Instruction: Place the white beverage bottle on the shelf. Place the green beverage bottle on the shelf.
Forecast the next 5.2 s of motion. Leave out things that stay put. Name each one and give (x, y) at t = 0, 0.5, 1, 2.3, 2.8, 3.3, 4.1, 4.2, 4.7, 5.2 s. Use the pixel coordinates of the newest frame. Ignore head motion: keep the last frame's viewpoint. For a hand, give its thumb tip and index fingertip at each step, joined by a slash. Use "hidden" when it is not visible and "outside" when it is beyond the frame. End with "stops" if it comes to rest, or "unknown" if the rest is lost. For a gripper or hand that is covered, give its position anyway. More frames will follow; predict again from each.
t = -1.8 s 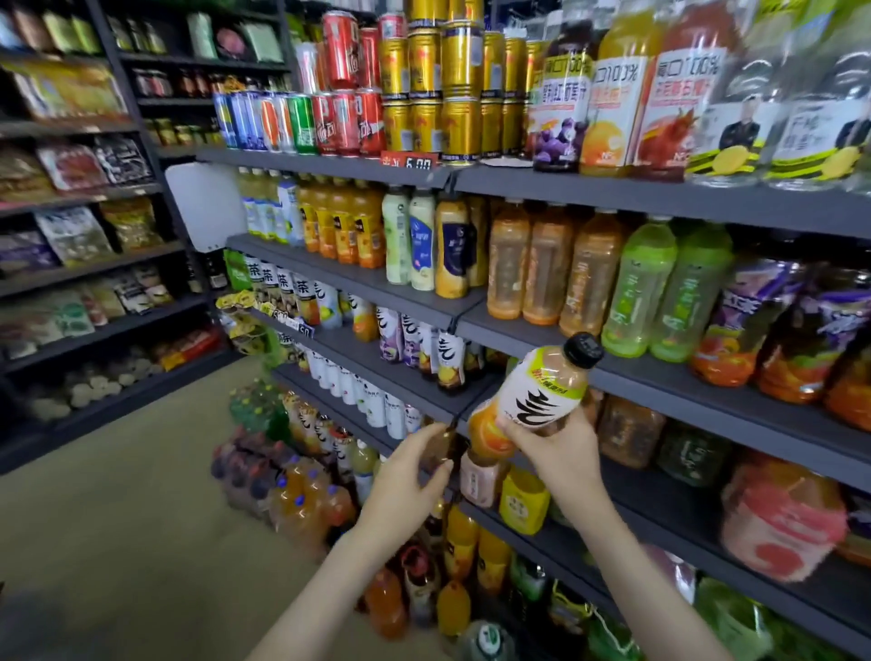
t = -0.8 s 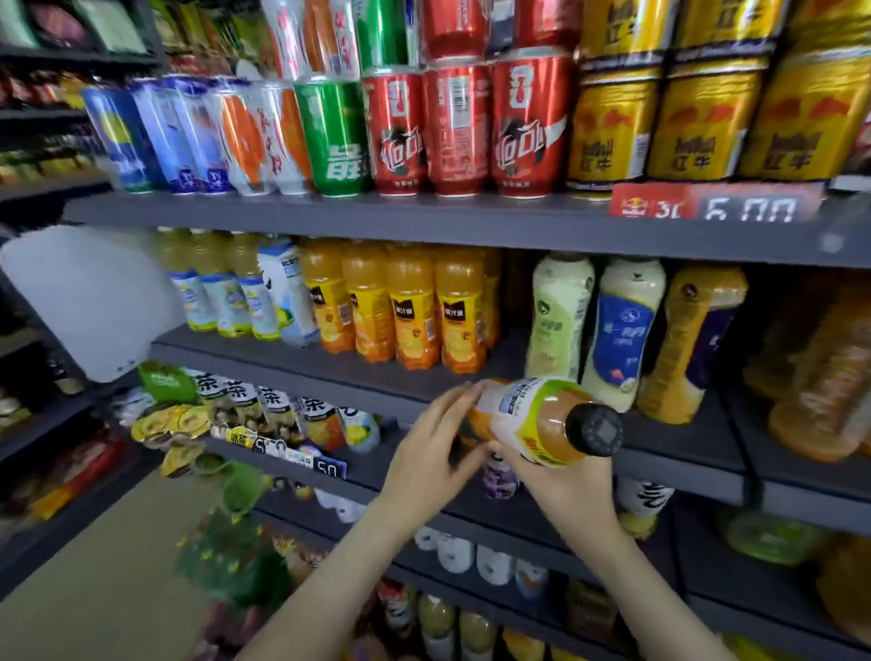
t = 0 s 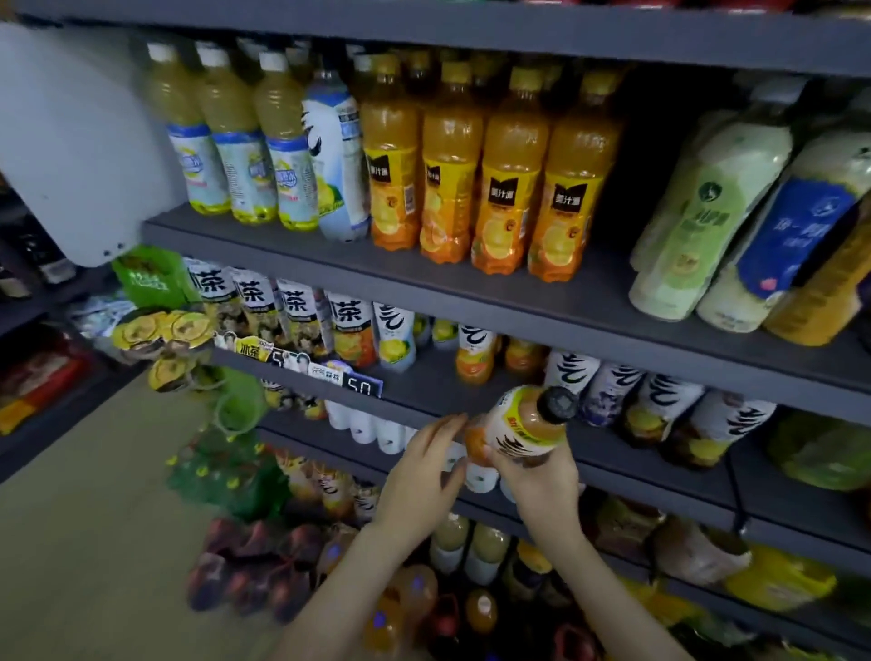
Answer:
white-label orange drink bottle with black cap: (517, 425) (503, 372) (506, 363) (528, 370) hidden hidden hidden hidden hidden hidden
left hand: (465, 453)/(465, 408) (464, 378)/(443, 343) (481, 375)/(465, 341) (704, 554)/(702, 523) outside outside outside outside outside outside
right hand: (483, 450)/(516, 416) (487, 381)/(521, 368) (484, 395)/(523, 367) (715, 568)/(709, 531) outside outside outside outside outside outside

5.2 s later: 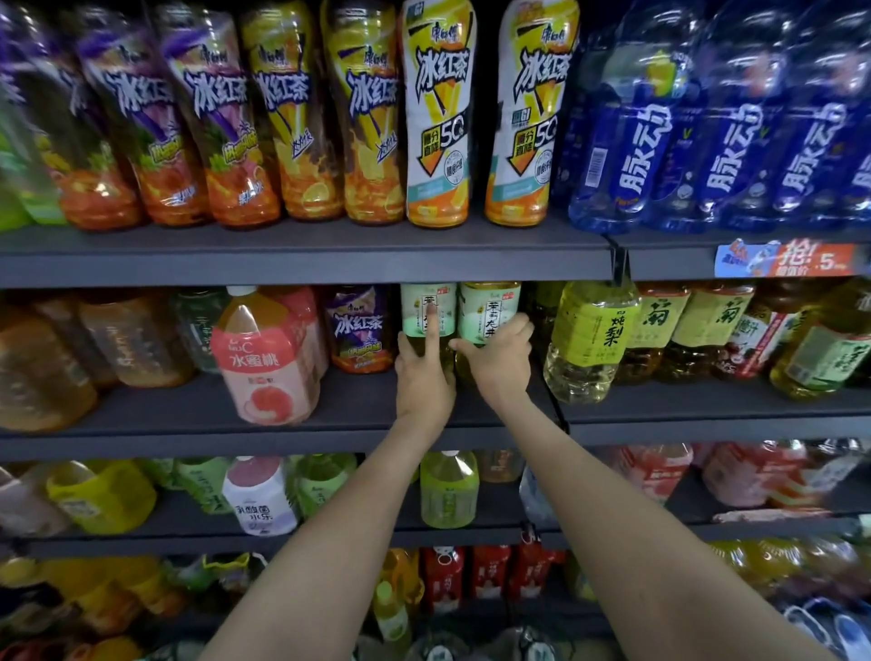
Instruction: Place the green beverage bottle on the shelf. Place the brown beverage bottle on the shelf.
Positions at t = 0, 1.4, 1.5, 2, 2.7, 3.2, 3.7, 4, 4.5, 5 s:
jasmine tea bottle with white cap: (827, 348) (827, 348) (827, 348) (824, 341) outside (832, 346) (823, 356) stops
brown hawthorn juice bottle: (759, 331) (759, 331) (759, 331) (759, 331) (759, 331) (759, 331) (763, 328) (755, 330) (827, 368) (507, 325)
left hand: (443, 363)/(428, 303) (698, 418)/(667, 377) (725, 419)/(689, 382) (738, 417)/(712, 387) (805, 426)/(778, 392) (773, 394)/(755, 362) (703, 397)/(687, 365) (693, 406)/(685, 377) (824, 435)/(769, 363) (523, 487)/(470, 364)
right hand: (449, 341)/(511, 320) (780, 408)/(805, 402) (816, 397)/(844, 394) (806, 338)/(854, 336) outside (841, 342)/outside (742, 358)/(790, 331) (731, 344)/(763, 333) (830, 409)/(836, 349) (461, 451)/(498, 318)

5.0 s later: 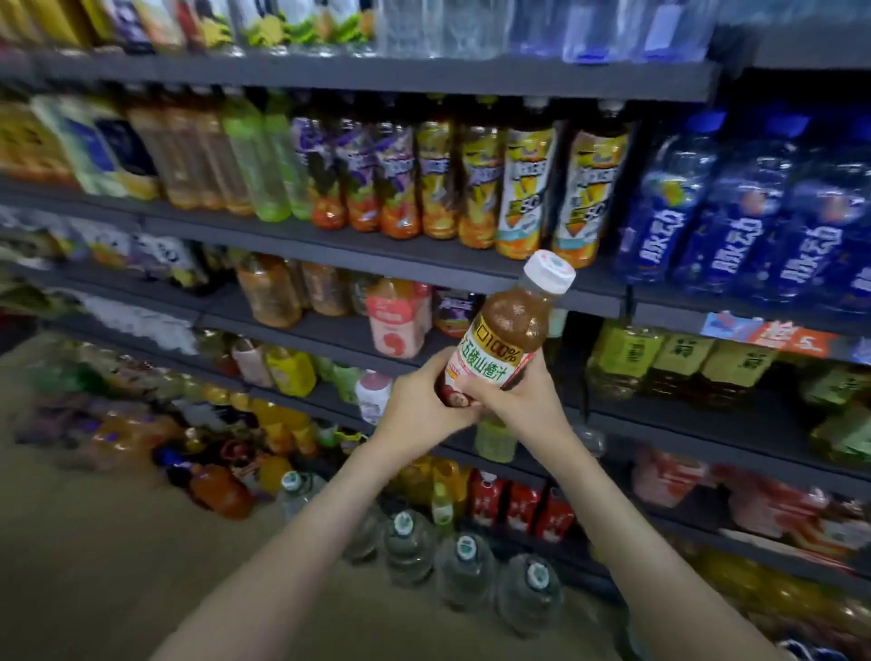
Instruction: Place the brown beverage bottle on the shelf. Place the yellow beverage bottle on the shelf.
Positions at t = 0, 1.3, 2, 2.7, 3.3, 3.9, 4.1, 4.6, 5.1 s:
brown hawthorn juice bottle: (498, 341) outside outside outside (87, 4) hidden hidden hidden hidden
left hand: (486, 411)/(476, 354) (26, 28)/outside (133, 19)/outside (97, 21)/outside (109, 218)/(114, 207) (257, 333)/(270, 325) (327, 377)/(337, 369) (497, 415)/(506, 402) (630, 412)/(629, 402)
right hand: (461, 388)/(493, 337) outside (109, 22)/outside (96, 34)/outside (127, 220)/(126, 199) (273, 348)/(286, 338) (345, 403)/(363, 392) (534, 464)/(551, 453) (665, 442)/(684, 438)

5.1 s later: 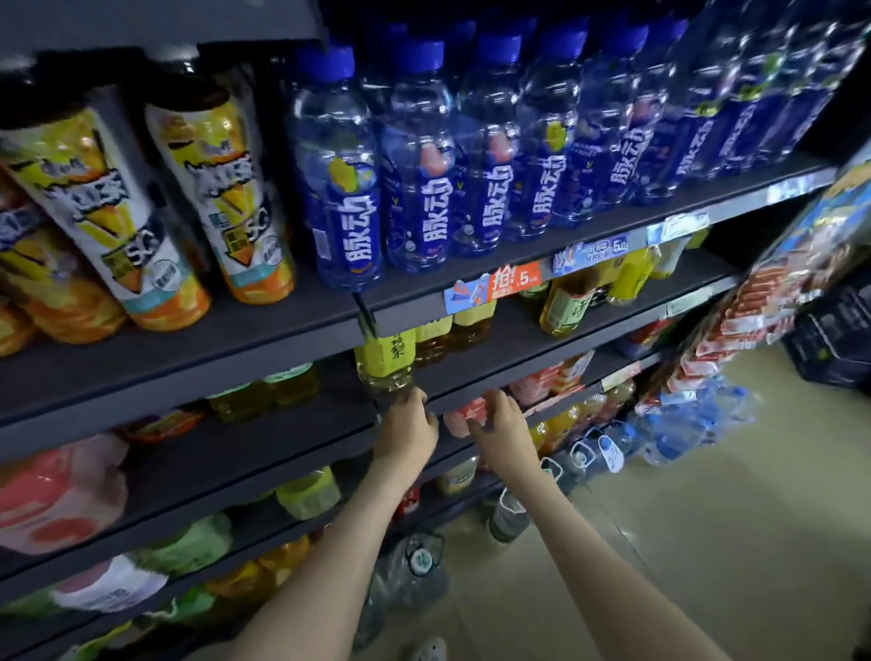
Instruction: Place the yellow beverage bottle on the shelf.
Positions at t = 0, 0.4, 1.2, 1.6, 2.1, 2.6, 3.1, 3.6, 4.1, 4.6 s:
clear lemon soda bottle with yellow label: (631, 274) (631, 274) (640, 267) (634, 271) (772, 228) outside outside outside outside outside
left hand: (430, 409)/(424, 395) (528, 374)/(515, 365) (590, 326)/(576, 317) (622, 311)/(610, 306) (747, 231)/(734, 217) outside outside outside outside outside
right hand: (472, 417)/(482, 400) (578, 373)/(588, 355) (622, 295)/(641, 284) (628, 285)/(644, 262) (750, 252)/(763, 218) outside outside outside outside outside

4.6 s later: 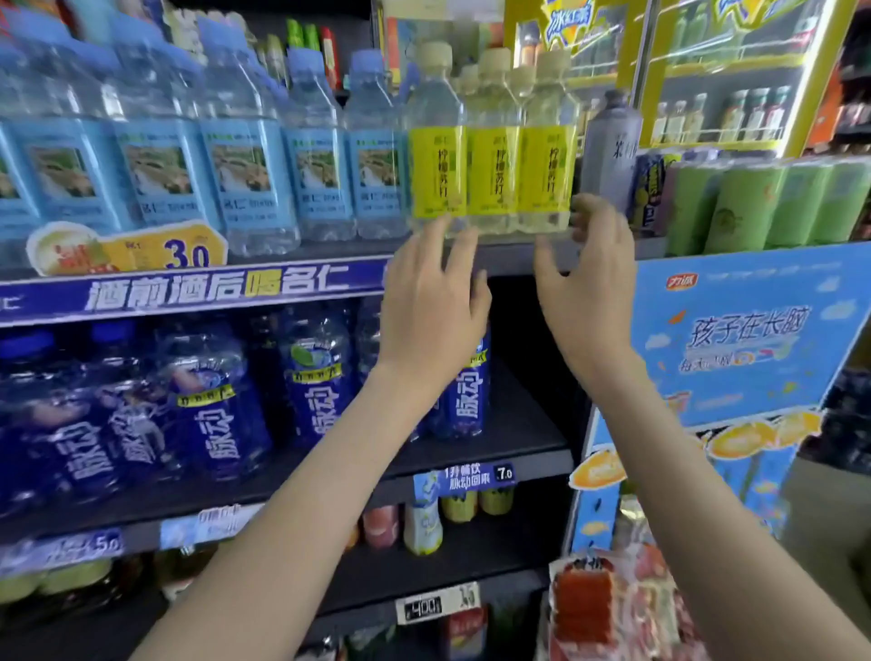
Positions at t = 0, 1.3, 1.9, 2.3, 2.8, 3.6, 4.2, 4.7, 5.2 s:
yellow juice bottle with blue-white label: (423, 526) (377, 595) outside outside hidden hidden hidden hidden outside
left hand: (477, 270)/(469, 227) outside/(333, 605) outside unknown
right hand: (543, 237)/(574, 201) (347, 642)/(360, 611) outside unknown

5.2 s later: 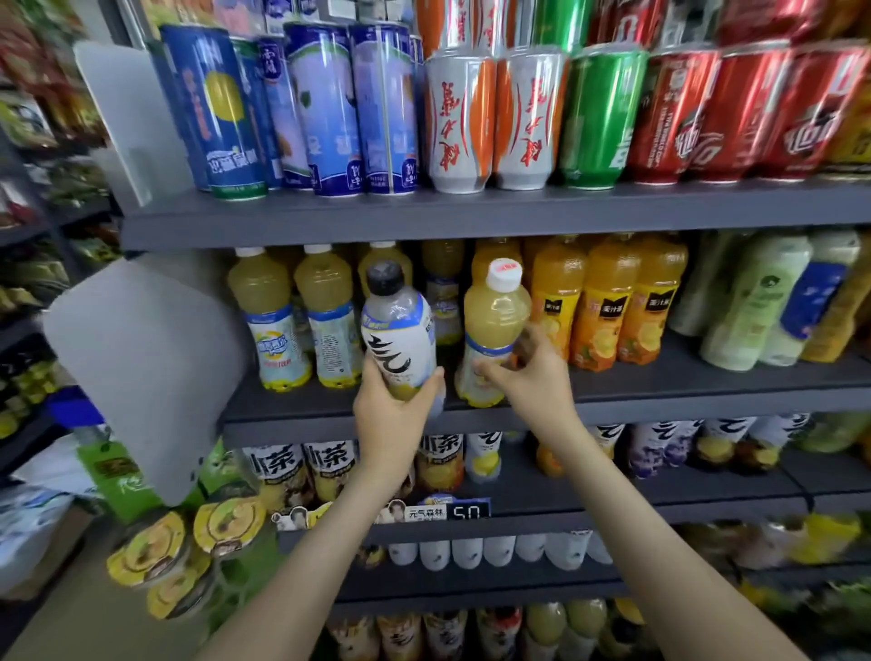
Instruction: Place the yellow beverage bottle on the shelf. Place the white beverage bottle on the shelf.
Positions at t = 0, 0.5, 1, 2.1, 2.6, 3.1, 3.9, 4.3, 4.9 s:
yellow juice bottle with blue-white label: (490, 334) (442, 308) (442, 331) (442, 331) (442, 331) (442, 331) hidden hidden hidden
white and blue bottle with black cap: (400, 341) (357, 365) (513, 488) (526, 444) (523, 444) (535, 450) hidden hidden hidden
left hand: (438, 369)/(393, 344) (392, 397)/(353, 366) (501, 528)/(480, 461) (475, 489)/(467, 449) (480, 504)/(469, 462) (647, 564)/(634, 544) outside outside outside
right hand: (477, 361)/(503, 324) (431, 336)/(459, 303) (472, 532)/(490, 494) (514, 461)/(547, 436) (520, 465)/(544, 439) (673, 566)/(676, 561) outside outside outside

